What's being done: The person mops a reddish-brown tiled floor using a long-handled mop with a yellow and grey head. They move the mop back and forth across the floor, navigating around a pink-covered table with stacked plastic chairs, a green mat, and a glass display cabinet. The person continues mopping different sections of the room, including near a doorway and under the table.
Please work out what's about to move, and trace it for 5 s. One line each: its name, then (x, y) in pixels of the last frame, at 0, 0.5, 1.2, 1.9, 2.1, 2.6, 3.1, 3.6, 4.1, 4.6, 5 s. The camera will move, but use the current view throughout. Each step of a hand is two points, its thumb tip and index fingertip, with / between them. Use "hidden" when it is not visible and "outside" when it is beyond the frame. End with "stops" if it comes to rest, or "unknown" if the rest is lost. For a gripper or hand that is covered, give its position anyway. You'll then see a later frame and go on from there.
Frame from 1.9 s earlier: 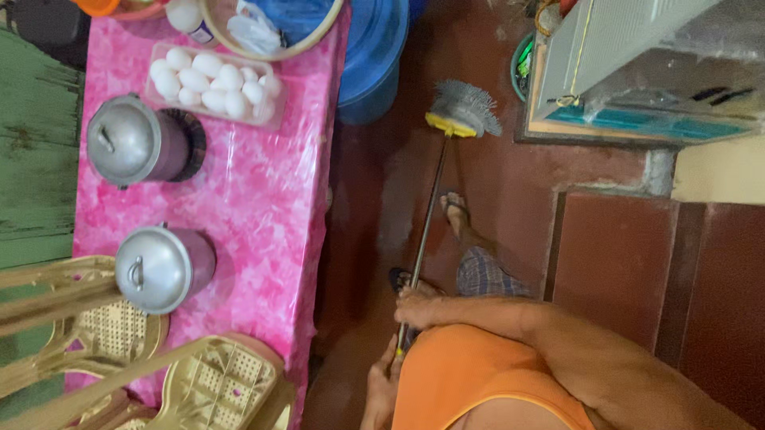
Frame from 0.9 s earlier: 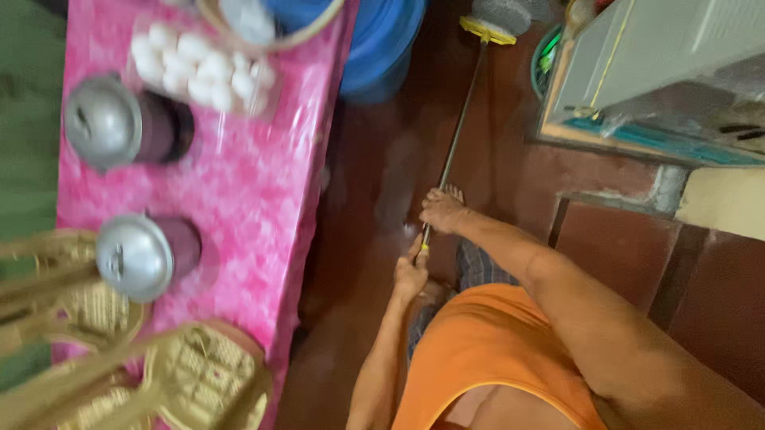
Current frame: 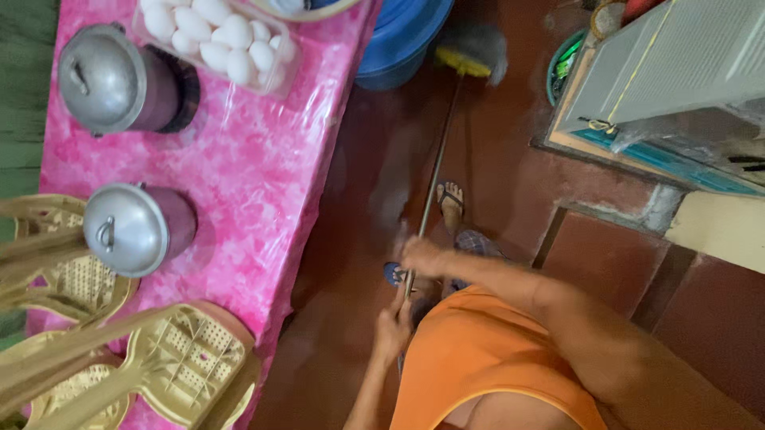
long-handled mop with yellow and grey head: (439, 161) (459, 107) (403, 264) (433, 179) (431, 196) (378, 326) (359, 364) (354, 315) (361, 396) (381, 386) (449, 313)
left hand: (409, 301)/(409, 285) (430, 225)/(426, 208) outside/(384, 423) (426, 307)/(420, 289) (422, 325)/(415, 306) outside outside outside outside outside (396, 426)/(395, 402)
right hand: (408, 274)/(415, 271) (445, 190)/(434, 180) (410, 377)/(406, 368) (434, 245)/(426, 236) (432, 261)/(429, 254) (394, 396)/(397, 392) outside (394, 372)/(391, 369) outside outside (417, 370)/(414, 355)

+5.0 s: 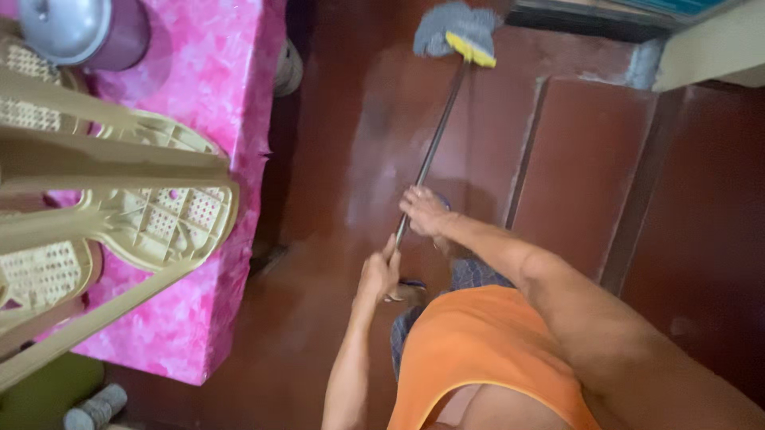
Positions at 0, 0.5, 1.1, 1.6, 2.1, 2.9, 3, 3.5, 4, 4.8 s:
long-handled mop with yellow and grey head: (436, 137) (438, 146) (387, 268) (449, 174) (474, 162) (442, 234) (455, 216) (491, 157) (482, 139) (547, 29)
left hand: (396, 257)/(392, 240) (406, 268)/(401, 252) outside/(318, 418) (395, 294)/(391, 273) (421, 282)/(417, 265) (367, 384)/(366, 361) (381, 354)/(382, 333) (405, 277)/(403, 256) (376, 203)/(356, 202) outside
right hand: (413, 225)/(408, 212) (418, 236)/(414, 232) (350, 405)/(354, 385) (411, 260)/(413, 258) (434, 243)/(433, 239) (395, 330)/(394, 323) (406, 309)/(407, 302) (424, 229)/(423, 227) (403, 183)/(413, 178) outside

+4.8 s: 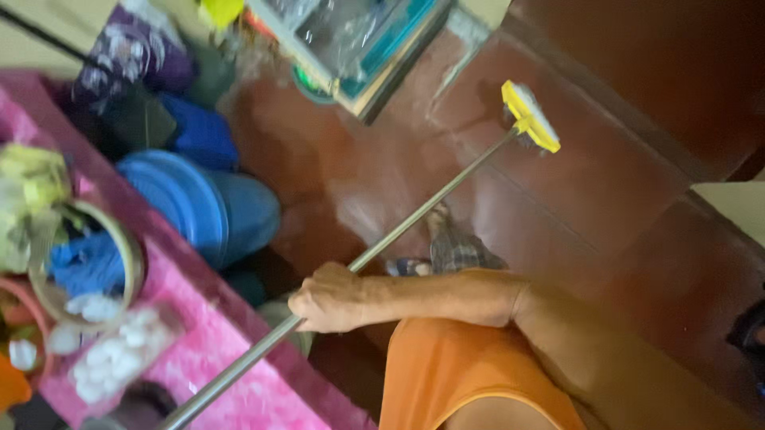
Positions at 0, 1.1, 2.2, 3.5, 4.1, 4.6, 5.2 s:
long-handled mop with yellow and grey head: (412, 219) (426, 126) (401, 106) (525, 134) (475, 139) (350, 109) (489, 135)
left hand: (245, 355)/(242, 333) (301, 216)/(307, 202) (282, 189)/(289, 177) (391, 132)/(384, 129) (327, 151)/(333, 147) (136, 125)/(157, 106) (329, 96)/(347, 83)
right hand: (298, 325)/(316, 308) (386, 188)/(385, 185) (369, 166)/(368, 165) (453, 159)/(447, 144) (413, 169)/(419, 172) (264, 132)/(275, 138) (407, 142)/(406, 123)

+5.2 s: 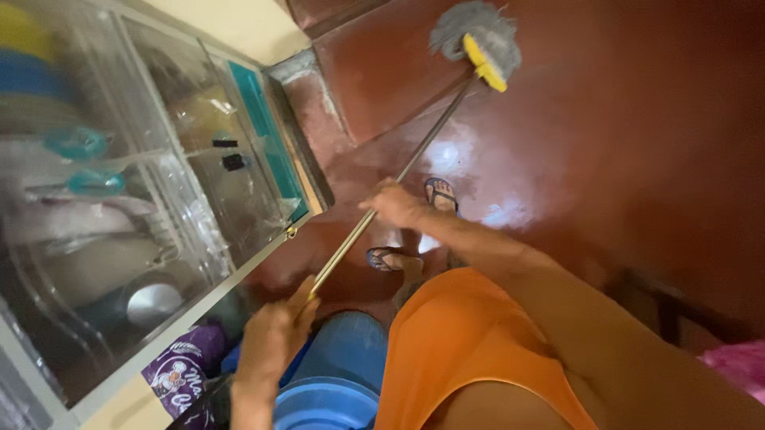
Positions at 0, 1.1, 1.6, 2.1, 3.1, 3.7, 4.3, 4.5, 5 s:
long-handled mop with yellow and grey head: (420, 152) (341, 252) (359, 186) (368, 229) (364, 332) (336, 293) (311, 211) (314, 245) (316, 256)
left hand: (315, 303)/(311, 277) outside (380, 358)/(367, 343) outside/(377, 412) outside outside (377, 340)/(355, 321) (375, 400)/(354, 377) (379, 411)/(362, 392)
right hand: (378, 216)/(361, 207) (342, 327)/(334, 327) (373, 251)/(375, 254) (399, 297)/(392, 301) (397, 415)/(402, 392) (362, 335)/(361, 321) (350, 246)/(347, 236) (349, 288)/(352, 286) (352, 301)/(355, 291)

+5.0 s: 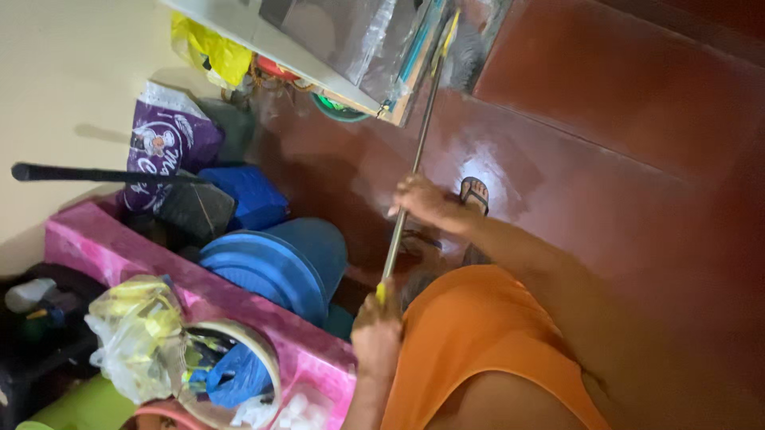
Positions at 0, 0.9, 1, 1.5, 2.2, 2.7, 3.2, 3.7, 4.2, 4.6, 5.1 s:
long-handled mop with yellow and grey head: (421, 143) (420, 167) (426, 153) (426, 144) (453, 161) (466, 186) (519, 132) (457, 172) (625, 121) (652, 114) (477, 90)
left hand: (382, 305)/(382, 279) (374, 329)/(374, 299) (384, 312)/(382, 279) (367, 346)/(361, 320) (302, 377)/(300, 349) (364, 340)/(367, 317) (423, 271)/(423, 255) (313, 289)/(300, 293) (490, 188)/(501, 169) (527, 170)/(536, 152) (346, 209)/(352, 188)
right hand: (396, 209)/(405, 204) (389, 230)/(389, 225) (402, 208)/(398, 210) (403, 226)/(406, 216) (372, 277)/(377, 262) (415, 252)/(422, 249) (467, 187)/(466, 185) (385, 240)/(388, 227) (526, 149)/(540, 153) (556, 146)/(565, 149) (406, 156)/(412, 159)

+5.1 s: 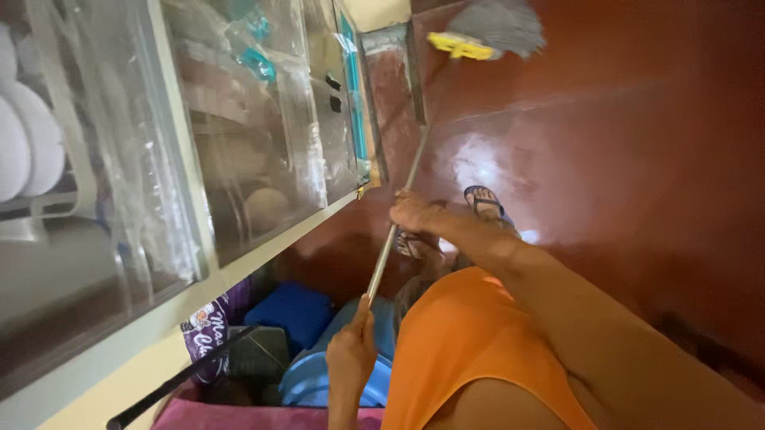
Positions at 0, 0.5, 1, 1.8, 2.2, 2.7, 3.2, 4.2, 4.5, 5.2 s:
long-handled mop with yellow and grey head: (421, 149) (429, 148) (583, 107) (427, 191) (416, 184) (540, 121) (574, 103) (455, 113) (522, 94) (468, 180)
left hand: (370, 318)/(366, 297) (340, 317)/(340, 292) (469, 208)/(475, 184) (314, 353)/(315, 324) (301, 360)/(304, 329) (432, 235)/(438, 209) (463, 205)/(466, 183) (358, 280)/(359, 251) (450, 217)/(449, 193) (352, 336)/(356, 313)
right hand: (397, 224)/(404, 224) (379, 228)/(380, 224) (503, 161)/(498, 157) (371, 258)/(363, 258) (350, 270)/(363, 264) (474, 181)/(460, 177) (506, 157)/(510, 154) (398, 200)/(386, 194) (476, 155)/(471, 149) (407, 261)/(412, 251)

